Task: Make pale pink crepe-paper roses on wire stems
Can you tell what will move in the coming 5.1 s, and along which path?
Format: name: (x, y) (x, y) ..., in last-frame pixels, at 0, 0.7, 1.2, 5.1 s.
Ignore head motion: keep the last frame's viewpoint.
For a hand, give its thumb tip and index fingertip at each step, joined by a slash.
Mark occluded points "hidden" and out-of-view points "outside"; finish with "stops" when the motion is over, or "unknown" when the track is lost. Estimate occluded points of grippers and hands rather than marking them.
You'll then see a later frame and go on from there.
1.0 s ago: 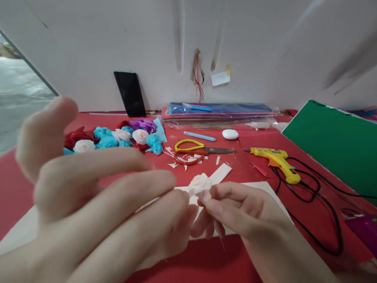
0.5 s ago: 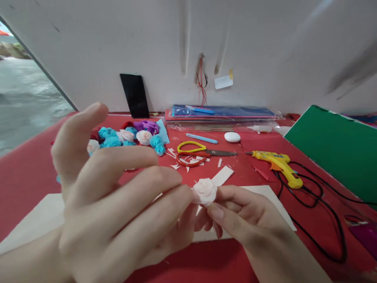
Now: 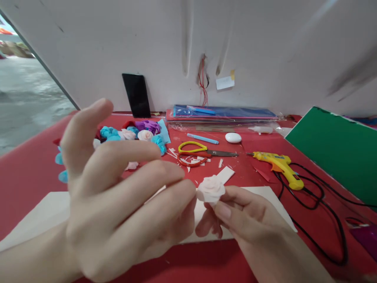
pale pink paper rose on wire stem: (211, 190) (211, 183) (210, 184) (211, 205)
left hand: (179, 201)/(187, 192) (196, 181)/(194, 194) (185, 204)/(187, 210) (177, 216)/(182, 225)
right hand: (202, 195)/(203, 214) (206, 186)/(206, 212) (203, 187)/(209, 231) (194, 214)/(199, 237)

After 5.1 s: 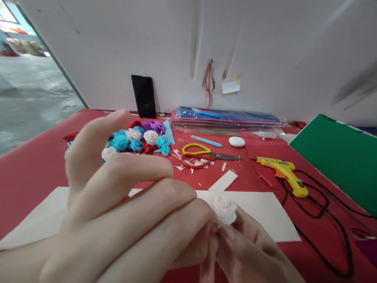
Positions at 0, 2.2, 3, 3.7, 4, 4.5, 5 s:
pale pink paper rose on wire stem: (222, 208) hidden (223, 203) (226, 247) (225, 249) (215, 269) (217, 271)

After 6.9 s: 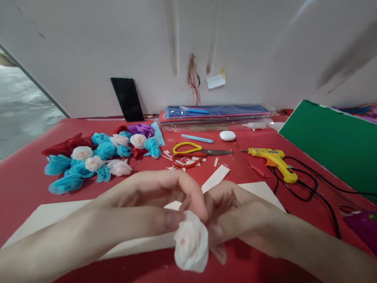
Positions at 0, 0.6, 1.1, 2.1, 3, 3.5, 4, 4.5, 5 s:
pale pink paper rose on wire stem: (191, 243) (198, 192) (202, 182) (198, 235) (191, 227) (189, 230) (187, 230) (205, 215) (206, 224)
right hand: (204, 258)/(197, 242) (201, 199)/(204, 219) (200, 189)/(199, 205) (197, 218)/(189, 234) (188, 239)/(204, 237) (186, 247)/(204, 236) (189, 247)/(197, 238) (206, 217)/(200, 214) (199, 220)/(197, 224)

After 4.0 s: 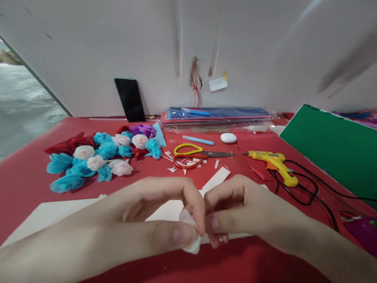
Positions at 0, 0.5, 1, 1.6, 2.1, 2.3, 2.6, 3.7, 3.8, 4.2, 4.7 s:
pale pink paper rose on wire stem: (190, 231) (208, 216) (209, 225) (201, 227) (203, 257) (197, 261) (207, 202) (216, 179) (216, 177) (194, 198) (186, 204)
left hand: (194, 240)/(200, 231) (204, 192)/(208, 201) (202, 204)/(209, 224) (197, 234)/(202, 226) (197, 269)/(198, 261) (198, 274)/(196, 267) (192, 188)/(199, 181) unknown
right hand: (193, 247)/(200, 239) (209, 219)/(203, 216) (201, 222)/(200, 225) (198, 227)/(189, 227) outside/(204, 267) (196, 282)/(198, 269) (194, 204)/(193, 209) (231, 176)/(211, 191) (232, 174)/(215, 190) (210, 193)/(197, 200) (196, 198)/(191, 212)

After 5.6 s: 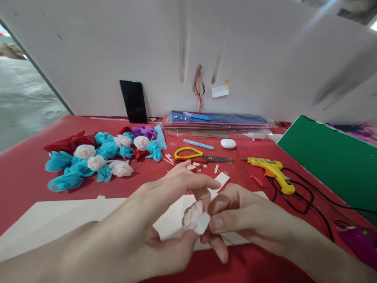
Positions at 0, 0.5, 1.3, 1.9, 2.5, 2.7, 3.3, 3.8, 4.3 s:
pale pink paper rose on wire stem: (196, 218) (202, 206) (203, 168) (195, 181) (194, 180) (194, 180) (195, 180) (201, 167) (193, 173)
pale pink crepe-paper petal: (163, 190) (163, 190) (163, 190) (159, 190) (160, 188) (164, 183) (153, 160) (169, 178) (177, 166)
left hand: (207, 225)/(221, 189) (185, 215)/(217, 176) (171, 190)/(170, 185) (167, 187)/(167, 181) (170, 184)/(171, 180) (171, 179)/(170, 176) (157, 154)/(151, 153) (180, 169)/(174, 171) (154, 191)/(156, 182)
right hand: (210, 232)/(213, 246) (204, 221)/(210, 222) (202, 175)/(207, 184) (191, 183)/(187, 184) (191, 183)/(193, 192) (191, 183)/(189, 187) (192, 180)/(188, 180) (197, 174)/(198, 175) (192, 180)/(194, 182)

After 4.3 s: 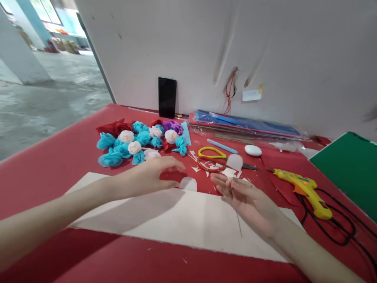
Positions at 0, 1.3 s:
pale pink paper rose on wire stem: (230, 174) (260, 168)
pale pink crepe-paper petal: (234, 163) (229, 144)
left hand: (184, 183)/(185, 174) (228, 144)/(224, 139)
right hand: (229, 180)/(228, 182) (259, 178)/(256, 182)

